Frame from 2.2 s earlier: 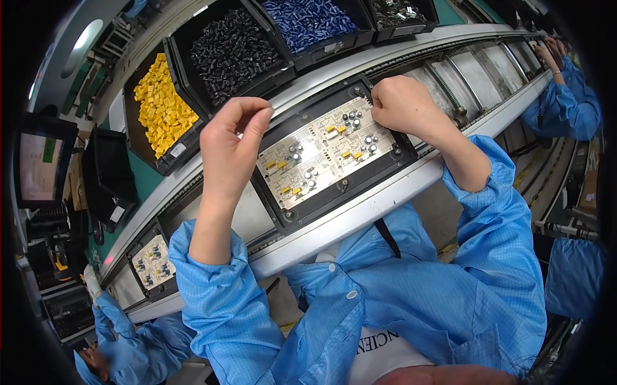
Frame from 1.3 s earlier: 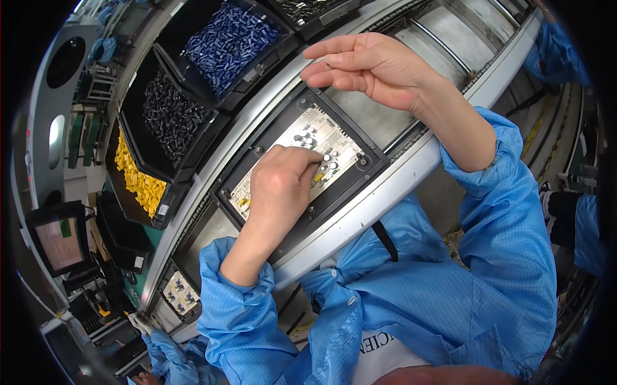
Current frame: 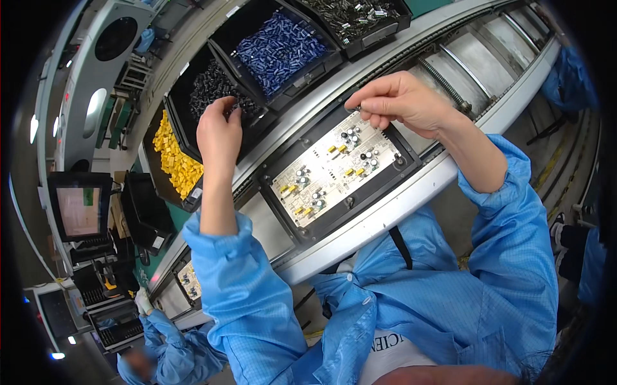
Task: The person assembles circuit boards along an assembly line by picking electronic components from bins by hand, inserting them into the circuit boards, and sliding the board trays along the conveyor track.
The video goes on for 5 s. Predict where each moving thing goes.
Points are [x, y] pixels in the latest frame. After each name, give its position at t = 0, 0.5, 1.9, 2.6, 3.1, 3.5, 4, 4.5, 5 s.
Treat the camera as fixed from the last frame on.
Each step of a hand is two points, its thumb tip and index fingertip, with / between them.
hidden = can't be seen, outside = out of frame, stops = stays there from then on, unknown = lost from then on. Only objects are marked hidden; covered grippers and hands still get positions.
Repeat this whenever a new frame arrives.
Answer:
small black capacitor: hidden [238, 108] [292, 160] [303, 162] [304, 160] [305, 161] [306, 160] stops
dark capacitor with silver top: [359, 107] [391, 133] hidden hidden hidden hidden hidden hidden hidden
left hand: [238, 109]/[235, 101] [239, 110]/[236, 105] [292, 162]/[292, 156] [299, 167]/[299, 164] [300, 167]/[300, 163] [300, 166]/[299, 163] [301, 165]/[302, 162] stops
right hand: [362, 101]/[352, 105] [397, 131]/[401, 128] [356, 19]/[361, 16] [353, 10]/[350, 8] [349, 16]/[346, 15] [349, 19]/[346, 17] [347, 22]/[344, 22] [343, 26]/[340, 26] [341, 30]/[338, 31]

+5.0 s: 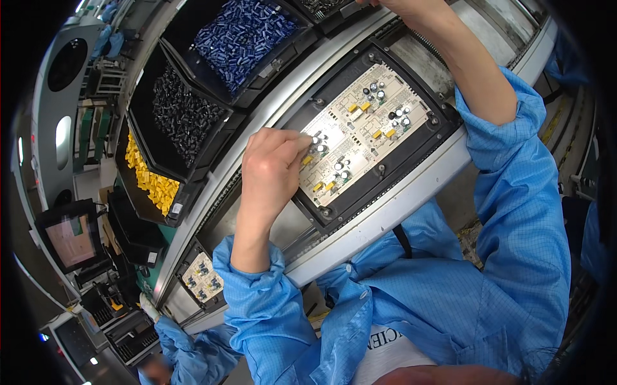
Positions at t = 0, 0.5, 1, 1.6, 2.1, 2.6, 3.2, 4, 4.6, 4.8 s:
small black capacitor: hidden hidden [209, 126] [216, 169] [262, 191] [320, 185] [347, 163] [321, 174] stops
dark capacitor with silver top: hidden [321, 65] [346, 114] [342, 118] [345, 110] [375, 89] hidden hidden hidden hidden
left hand: [299, 149]/[302, 141] [208, 122]/[203, 116] [213, 120]/[210, 115] [232, 140]/[228, 130] [287, 157]/[284, 149] [326, 162]/[329, 157] [330, 163]/[337, 153] [315, 180]/[321, 163] [286, 223]/[282, 217] [289, 228]/[286, 222]
right hand: outside [328, 53]/[329, 58] [362, 110]/[365, 109] [363, 111]/[367, 107] [360, 100]/[370, 96] [323, 0]/outside outside outside outside outside

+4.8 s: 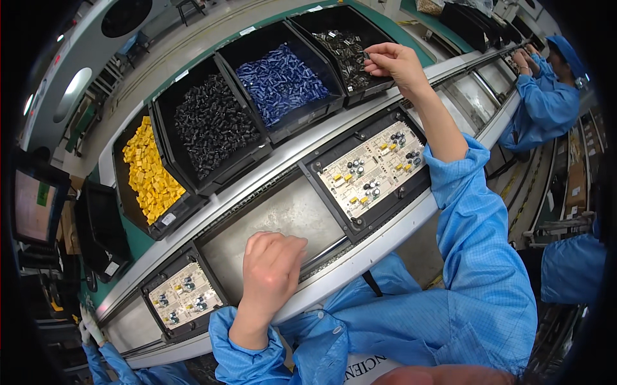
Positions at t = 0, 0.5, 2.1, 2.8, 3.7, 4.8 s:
dark capacitor with silver top: [367, 54] [365, 61] [407, 164] [407, 168] [380, 127] hidden
left hand: [300, 254]/[302, 244] [306, 260]/[309, 250] [312, 273]/[318, 258] [314, 272]/[319, 257] [309, 270]/[316, 256] [234, 268]/[235, 261]
right hand: [371, 55]/[364, 50] [369, 61]/[365, 58] [410, 170]/[413, 169] [411, 164]/[419, 165] [385, 127]/[383, 120] [319, 228]/[311, 217]

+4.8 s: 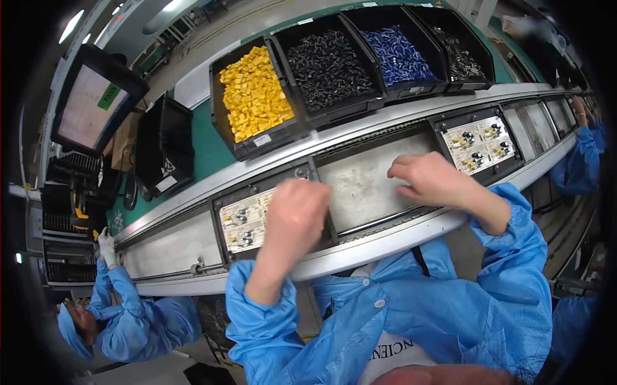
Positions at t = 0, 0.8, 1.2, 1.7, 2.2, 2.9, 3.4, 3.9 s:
black tray with circuit board: [479, 145] [515, 130] stops
black tray with circuit board: [265, 219] [282, 204] stops
yellow box capacitor: hidden [248, 98] [245, 107] [259, 166] [290, 182] [292, 198] [297, 196] [302, 195]
small blue capacitor: hidden hidden hidden [392, 65] [412, 49] [371, 150] [369, 156] [368, 160]
left hand: [321, 201]/[328, 192] [251, 102]/[246, 93] [233, 97]/[244, 97] [252, 163]/[248, 163] [285, 185]/[287, 179] [286, 200]/[285, 195] [292, 198]/[290, 195] [295, 197]/[295, 193]
right hand: [404, 188]/[400, 175] [464, 149]/[470, 143] [413, 77]/[414, 76] [391, 67]/[393, 66] [420, 48]/[405, 44] [374, 144]/[366, 149] [372, 152]/[364, 154] [369, 157]/[362, 158]

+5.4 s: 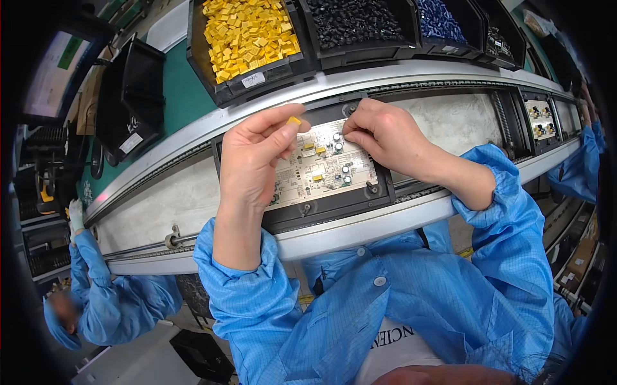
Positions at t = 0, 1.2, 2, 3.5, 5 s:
yellow box capacitor: [294, 122] [345, 174] hidden [376, 168] [376, 168]
yellow box capacitor: hidden hidden hidden [289, 121] [297, 152]
small blue capacitor: [343, 134] hidden hidden [387, 124] [387, 124]
small blue capacitor: hidden [370, 119] [374, 132] [383, 159] [394, 154]
left hand: [294, 126]/[297, 106] [331, 180]/[333, 174] [341, 178]/[341, 175] [286, 125]/[289, 109] [287, 156]/[286, 148]
right hand: [351, 137]/[351, 131] [379, 121]/[362, 124] [377, 133]/[365, 140] [392, 159]/[390, 153] [446, 6]/[441, 18]

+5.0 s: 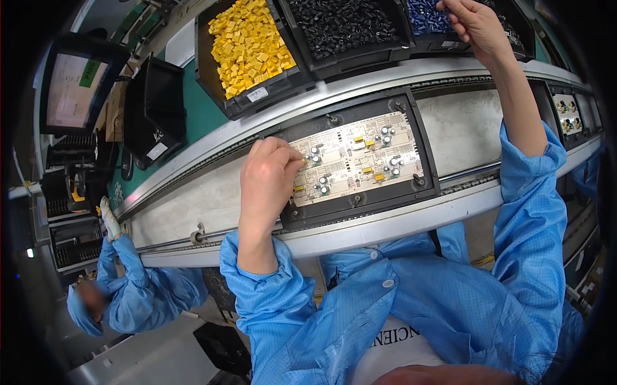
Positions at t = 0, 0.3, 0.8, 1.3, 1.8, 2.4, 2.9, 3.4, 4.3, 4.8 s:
yellow box capacitor: hidden hidden hidden [242, 64] [251, 137] [259, 139] [266, 143] [304, 181] hidden hidden
small blue capacitor: [443, 7] [436, 42] [398, 107] [368, 133] [335, 142] stops
small blue capacitor: hidden hidden hidden hidden hidden hidden hidden [407, 23] [353, 174] [353, 168]
left hand: [297, 163]/[295, 156] [297, 165]/[298, 157] [254, 91]/[256, 82] [242, 76]/[244, 66] [247, 139]/[249, 130] [254, 143]/[256, 135] [263, 146]/[266, 134] [296, 182]/[295, 174] [316, 186]/[318, 183] [319, 183]/[320, 181]
right hand: outside/[442, 11] [443, 40]/[432, 40] [406, 105]/[395, 103] [372, 134]/[364, 130] [340, 146]/[335, 142] [336, 144]/[331, 134] [425, 12]/[425, 7] [416, 26]/[414, 26] [364, 173]/[355, 172] [361, 168]/[361, 161]

